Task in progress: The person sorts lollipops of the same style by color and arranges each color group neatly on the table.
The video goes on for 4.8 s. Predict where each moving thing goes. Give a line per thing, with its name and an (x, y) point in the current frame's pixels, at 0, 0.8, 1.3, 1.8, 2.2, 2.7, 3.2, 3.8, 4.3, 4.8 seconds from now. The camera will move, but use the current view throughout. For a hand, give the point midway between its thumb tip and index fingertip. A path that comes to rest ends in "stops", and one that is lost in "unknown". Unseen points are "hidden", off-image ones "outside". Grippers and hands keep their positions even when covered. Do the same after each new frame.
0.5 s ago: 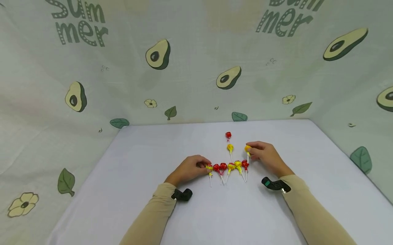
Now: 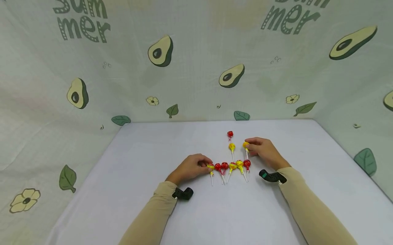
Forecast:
yellow lollipop: (246, 147) (241, 145) (239, 146) stops

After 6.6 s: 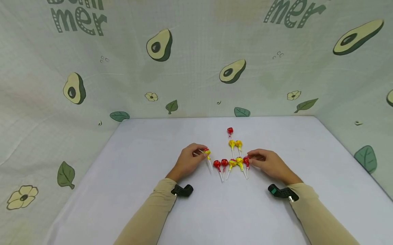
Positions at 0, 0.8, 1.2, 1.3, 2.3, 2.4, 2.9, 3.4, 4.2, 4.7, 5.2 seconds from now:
yellow lollipop: (208, 154) (210, 149) (213, 146) (214, 145) (215, 137) (216, 137) (218, 136) (218, 136) (221, 138) (224, 141) (225, 144)
left hand: (208, 153) (210, 148) (213, 144) (214, 142) (217, 134) (218, 135) (219, 133) (220, 132) (223, 136) (226, 139) (227, 143)

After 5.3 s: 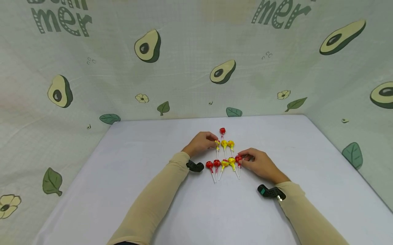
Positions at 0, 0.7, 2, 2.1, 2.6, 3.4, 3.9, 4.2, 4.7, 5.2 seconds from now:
left hand: (219, 144) (219, 145) (219, 144) (218, 143) (213, 150) (213, 162) (213, 165) stops

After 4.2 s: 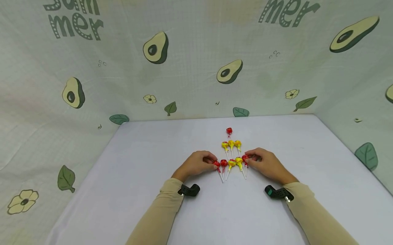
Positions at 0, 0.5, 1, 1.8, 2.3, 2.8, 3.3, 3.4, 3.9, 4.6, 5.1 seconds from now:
red lollipop: (246, 160) (246, 160) (246, 160) (247, 159) (248, 159) (249, 158) (252, 155) (251, 154) (252, 152) (253, 146) (249, 137)
right hand: (249, 160) (249, 159) (250, 160) (250, 157) (250, 159) (251, 158) (253, 154) (254, 153) (254, 150) (255, 144) (251, 135)

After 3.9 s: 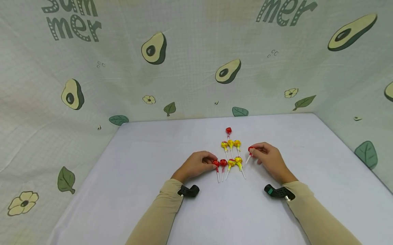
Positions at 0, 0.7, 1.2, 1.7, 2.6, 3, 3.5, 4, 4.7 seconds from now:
red lollipop: (251, 152) (252, 146) (248, 137) (245, 132) (236, 131) (234, 132) stops
right hand: (253, 150) (254, 143) (250, 134) (247, 129) (238, 129) stops

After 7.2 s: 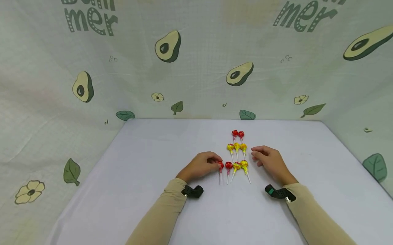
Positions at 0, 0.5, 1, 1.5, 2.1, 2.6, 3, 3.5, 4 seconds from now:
red lollipop: (221, 167) (220, 164) (219, 159) (217, 158) (217, 154) (216, 143) (215, 138) (218, 137) (221, 134)
left hand: (223, 166) (223, 162) (221, 158) (220, 156) (219, 153) (217, 141) (216, 135) (219, 135) (223, 131)
right hand: (255, 151) (250, 160) (249, 162) (248, 164) (248, 165) (249, 167) stops

